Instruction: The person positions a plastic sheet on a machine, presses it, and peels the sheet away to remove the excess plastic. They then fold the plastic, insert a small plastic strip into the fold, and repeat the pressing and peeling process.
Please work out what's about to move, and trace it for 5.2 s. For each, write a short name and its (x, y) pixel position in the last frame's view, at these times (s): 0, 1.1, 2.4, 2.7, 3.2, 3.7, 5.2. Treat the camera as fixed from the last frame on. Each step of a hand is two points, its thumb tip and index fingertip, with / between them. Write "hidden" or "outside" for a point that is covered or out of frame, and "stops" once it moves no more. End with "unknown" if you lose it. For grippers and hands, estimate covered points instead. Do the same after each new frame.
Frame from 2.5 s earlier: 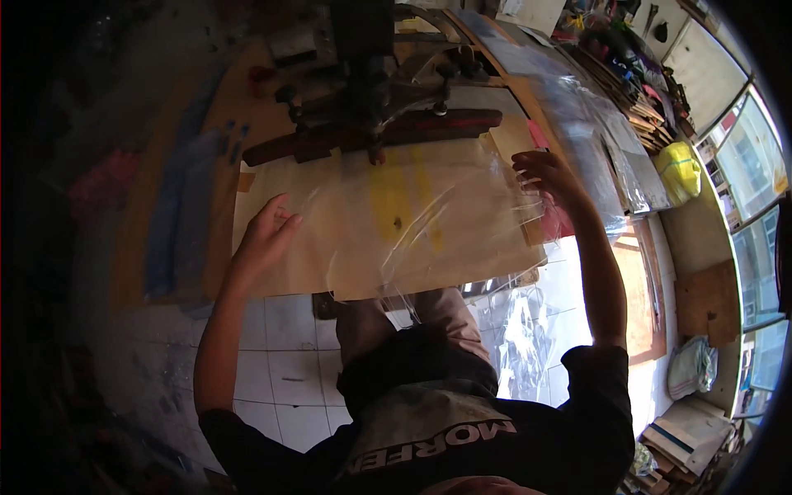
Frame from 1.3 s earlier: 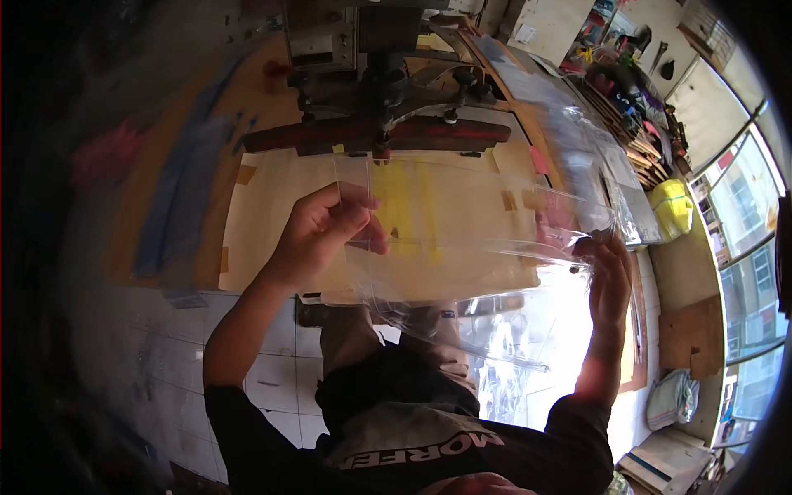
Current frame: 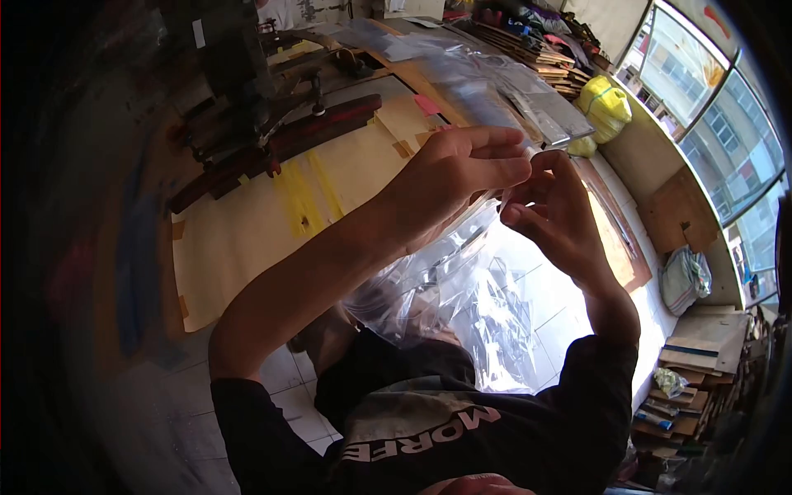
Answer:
clear plastic bag: (439, 260) (536, 299) (566, 238) (553, 241) (517, 272) (530, 261) (542, 252)
left hand: (530, 174)/(524, 144) (606, 382)/(651, 383) (477, 238)/(472, 217) (466, 247)/(484, 198) (500, 214)/(496, 190) (481, 219)/(473, 221) (523, 134)/(518, 137)
right hand: (509, 211)/(520, 174) (509, 249)/(477, 252) (648, 217)/(629, 162) (607, 197)/(587, 172) (575, 220)/(513, 189) (584, 228)/(552, 198) (547, 339)/(524, 314)

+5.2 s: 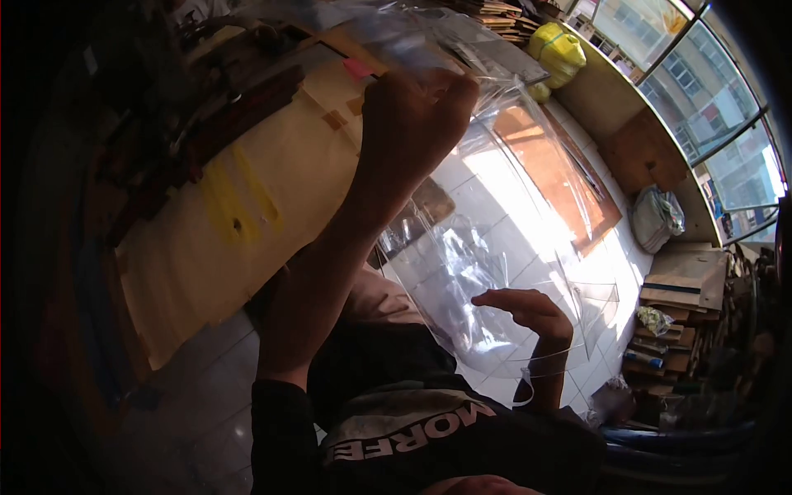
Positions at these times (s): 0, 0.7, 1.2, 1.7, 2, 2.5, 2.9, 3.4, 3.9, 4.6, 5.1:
clear plastic bag: (507, 223) (540, 162) (572, 161) (583, 132) (581, 127) (555, 188) (544, 293) (542, 315) (551, 303) (528, 270) (493, 251)
left hand: (466, 78)/(461, 84) (436, 30)/(439, 42) (442, 104)/(435, 103) (495, 193)/(492, 182) (487, 191)/(491, 185) (450, 278)/(454, 267) (279, 294)/(295, 281) (276, 299)/(285, 286) (275, 298)/(282, 286) (328, 281)/(333, 274) (476, 254)/(476, 234)
right hand: (525, 317)/(494, 291) (645, 324)/(653, 242) (715, 135)/(703, 103) (713, 73)/(700, 44) (711, 76)/(698, 50) (658, 119)/(648, 103) (593, 285)/(595, 276) (568, 267)/(566, 270) (594, 278)/(591, 275) (579, 226)/(577, 226) (560, 197)/(546, 187)

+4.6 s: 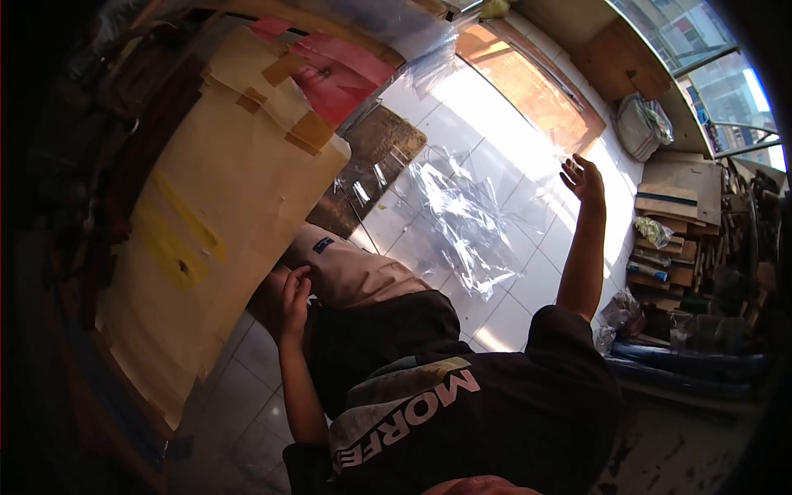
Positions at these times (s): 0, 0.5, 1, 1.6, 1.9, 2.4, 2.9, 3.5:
clear plastic bag: (520, 204) (480, 198) (483, 211) (464, 210) stops
left hand: (302, 276)/(305, 265) (460, 225)/(456, 198) (456, 222)/(449, 192) (279, 264)/(279, 250) (279, 273)/(279, 266) (285, 275)/(285, 270) (287, 269)/(288, 265) (288, 267)/(289, 263)
right hand: (573, 155)/(570, 153) (559, 142)/(537, 127) (575, 165)/(561, 158) (555, 151)/(559, 155) (514, 89)/(522, 89) outside outside outside

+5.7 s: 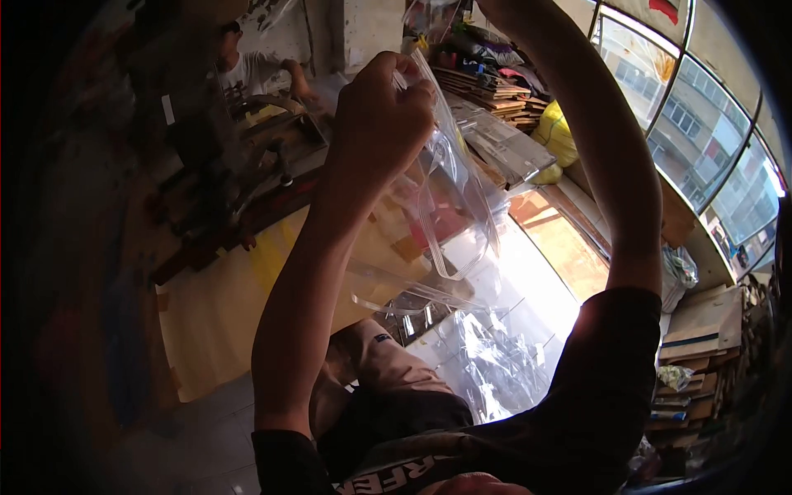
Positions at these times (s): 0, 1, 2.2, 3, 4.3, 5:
clear plastic bag: hidden (415, 265) (404, 226) (365, 196) (343, 240) (329, 283)

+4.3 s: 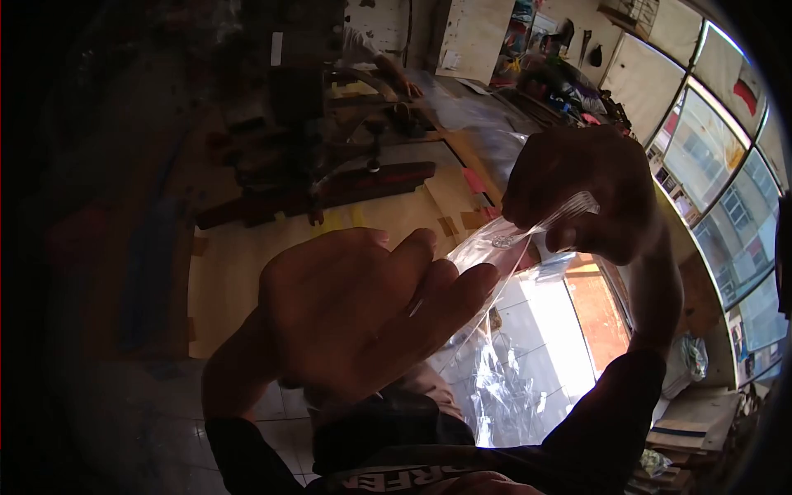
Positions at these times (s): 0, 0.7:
clear plastic bag: (476, 272) (424, 318)
left hand: (432, 279)/(481, 268) (449, 258)/(458, 211)
right hand: (551, 251)/(527, 212) (504, 276)/(484, 197)

